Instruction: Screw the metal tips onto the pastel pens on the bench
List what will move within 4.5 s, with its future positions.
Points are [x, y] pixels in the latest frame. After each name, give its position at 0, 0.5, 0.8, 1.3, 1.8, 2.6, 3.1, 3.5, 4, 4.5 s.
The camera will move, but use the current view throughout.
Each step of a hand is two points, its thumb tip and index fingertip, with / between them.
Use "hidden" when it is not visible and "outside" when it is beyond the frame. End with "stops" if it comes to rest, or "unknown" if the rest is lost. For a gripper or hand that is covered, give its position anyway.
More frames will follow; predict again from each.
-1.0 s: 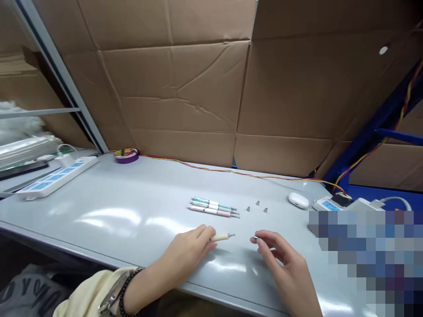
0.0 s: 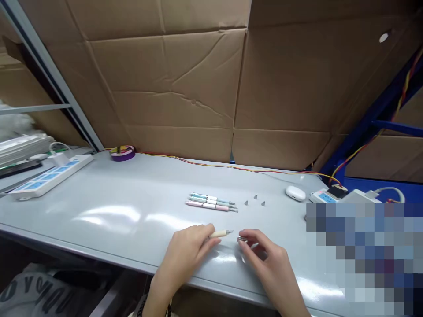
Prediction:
cream pen: [213, 234] [212, 239] stops
metal pen tip: [241, 239] [236, 240] [231, 239] [230, 243] [231, 243] [230, 245] [229, 245] [229, 244] [231, 245] [233, 244]
left hand: [218, 236]/[208, 244] [217, 240]/[205, 251] [216, 241]/[217, 243] [216, 244]/[213, 247] [216, 244]/[214, 247] unknown
right hand: [243, 240]/[238, 239] [239, 243]/[233, 239] [236, 244]/[229, 239] [234, 245]/[227, 243] [233, 242]/[232, 257] [231, 243]/[230, 256] [233, 241]/[229, 254] [233, 242]/[229, 252] [229, 246]/[229, 248] [230, 249]/[224, 241]

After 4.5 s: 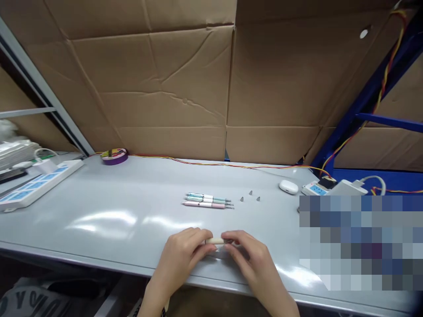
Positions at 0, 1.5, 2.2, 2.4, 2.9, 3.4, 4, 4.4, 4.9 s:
cream pen: [208, 241] [217, 248] [213, 254] [209, 227] [210, 239] [217, 233] stops
pink pen: [207, 204] [207, 204] [207, 204] [207, 204] [207, 204] [212, 205] [214, 199] [210, 204] [208, 225]
metal pen tip: [231, 241] [239, 224] [235, 225] [219, 200] [230, 232] [233, 237] stops
metal pen tip: [241, 199] [241, 199] [241, 199] [241, 199] [241, 199] [241, 199] [241, 199] [243, 201] [248, 222]
left hand: [213, 244]/[211, 245] [211, 299]/[217, 285] [204, 287]/[211, 291] [205, 260]/[211, 245] [204, 255]/[209, 255] [208, 205]/[206, 204] [210, 202]/[211, 206] [209, 206]/[211, 203] [204, 227]/[208, 224]
right hand: [227, 247]/[221, 240] [224, 236]/[218, 247] [220, 241]/[213, 247] [222, 240]/[218, 244] [268, 223]/[263, 220] [271, 221]/[265, 220] [261, 201]/[253, 194] [250, 206]/[242, 203] [251, 224]/[248, 225]

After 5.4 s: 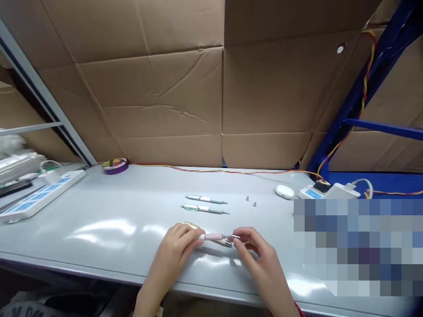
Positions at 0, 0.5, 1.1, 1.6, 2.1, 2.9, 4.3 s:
pink pen: [203, 237] [204, 244] [203, 246] [203, 249] [202, 249] [202, 255] [220, 252]
metal pen tip: [235, 236] [229, 244] [229, 244] [228, 248] [228, 246] [227, 255] [249, 238]
left hand: [200, 240]/[206, 236] [200, 247]/[207, 243] [200, 247]/[208, 246] [198, 247]/[202, 259] [197, 243]/[197, 257] [199, 247]/[195, 263] [211, 269]/[220, 256]
right hand: [237, 239]/[233, 239] [230, 244]/[227, 248] [230, 246]/[226, 248] [227, 249]/[225, 244] [227, 247]/[222, 246] [225, 254]/[224, 259] [229, 242]/[227, 246]

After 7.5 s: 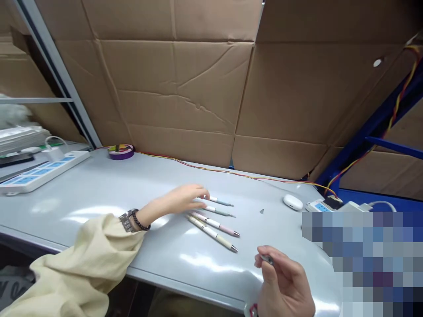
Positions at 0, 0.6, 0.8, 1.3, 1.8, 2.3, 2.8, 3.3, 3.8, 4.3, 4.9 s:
mint green pen: [211, 209] [216, 219] [207, 230] [207, 240] [213, 246] [211, 246] [213, 251] [213, 253] [212, 249] [212, 249] [213, 259]
metal pen tip: [267, 259] [268, 242] [253, 250] [247, 254] [249, 248] [244, 248] [242, 255] [241, 256] [244, 252] [242, 250] [246, 265]
left hand: [208, 204]/[209, 201] [209, 217]/[209, 217] [200, 230]/[200, 229] [200, 240]/[198, 242] [205, 248]/[204, 249] [206, 249]/[201, 249] [210, 255]/[201, 258] [210, 255]/[199, 259] [208, 251]/[201, 256] [208, 251]/[202, 255] [207, 260]/[206, 260]
right hand: [263, 257]/[269, 257] [267, 246]/[270, 243] [254, 254]/[251, 251] [244, 256]/[241, 255] [248, 250]/[244, 247] [248, 250]/[242, 248] [242, 253]/[242, 275] [243, 257]/[234, 257] [244, 256]/[237, 242] [244, 253]/[237, 246] [230, 260]/[223, 250]

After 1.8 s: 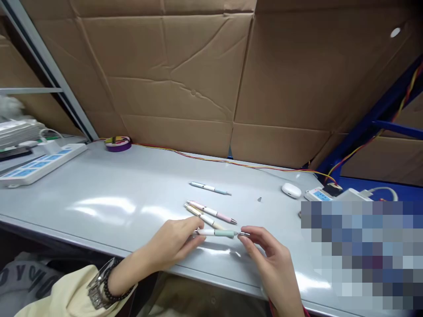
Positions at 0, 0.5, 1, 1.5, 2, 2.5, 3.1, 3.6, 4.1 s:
mint green pen: [208, 232] [206, 233] [207, 238] [207, 239] [206, 236] [206, 235] [205, 245] [206, 246] [204, 249]
metal pen tip: [244, 234] [239, 235] [236, 241] [236, 242] [238, 238] [236, 236] [239, 250] [237, 237] [236, 242]
left hand: [201, 235]/[200, 235] [202, 236]/[198, 235] [205, 241]/[197, 244] [205, 241]/[196, 245] [203, 238]/[198, 242] [204, 237]/[198, 241] [201, 246]/[201, 245] [197, 298]/[208, 270] [192, 286]/[202, 265]
right hand: [243, 236]/[240, 234] [242, 236]/[237, 234] [237, 239]/[236, 259] [237, 243]/[229, 243] [238, 241]/[232, 229] [238, 239]/[232, 232] [223, 246]/[217, 236] [219, 240]/[211, 239] [217, 243]/[208, 245]

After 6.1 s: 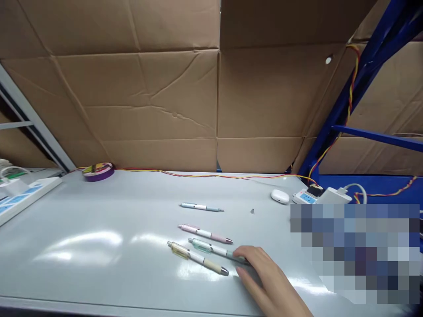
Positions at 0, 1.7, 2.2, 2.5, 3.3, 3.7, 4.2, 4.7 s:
light blue pen: [201, 207] [201, 207] [201, 207] [201, 207] [204, 200] [213, 219] [206, 262] [208, 263]
metal pen tip: [252, 210] hidden hidden [265, 240] [255, 244] [249, 246] [233, 258] [224, 263]
right hand: [243, 267]/[233, 259] [278, 233]/[265, 235] [274, 241]/[273, 249] [266, 240]/[262, 246] [220, 268]/[214, 272] [247, 248]/[242, 242] [236, 259]/[229, 257] [229, 265]/[222, 263]

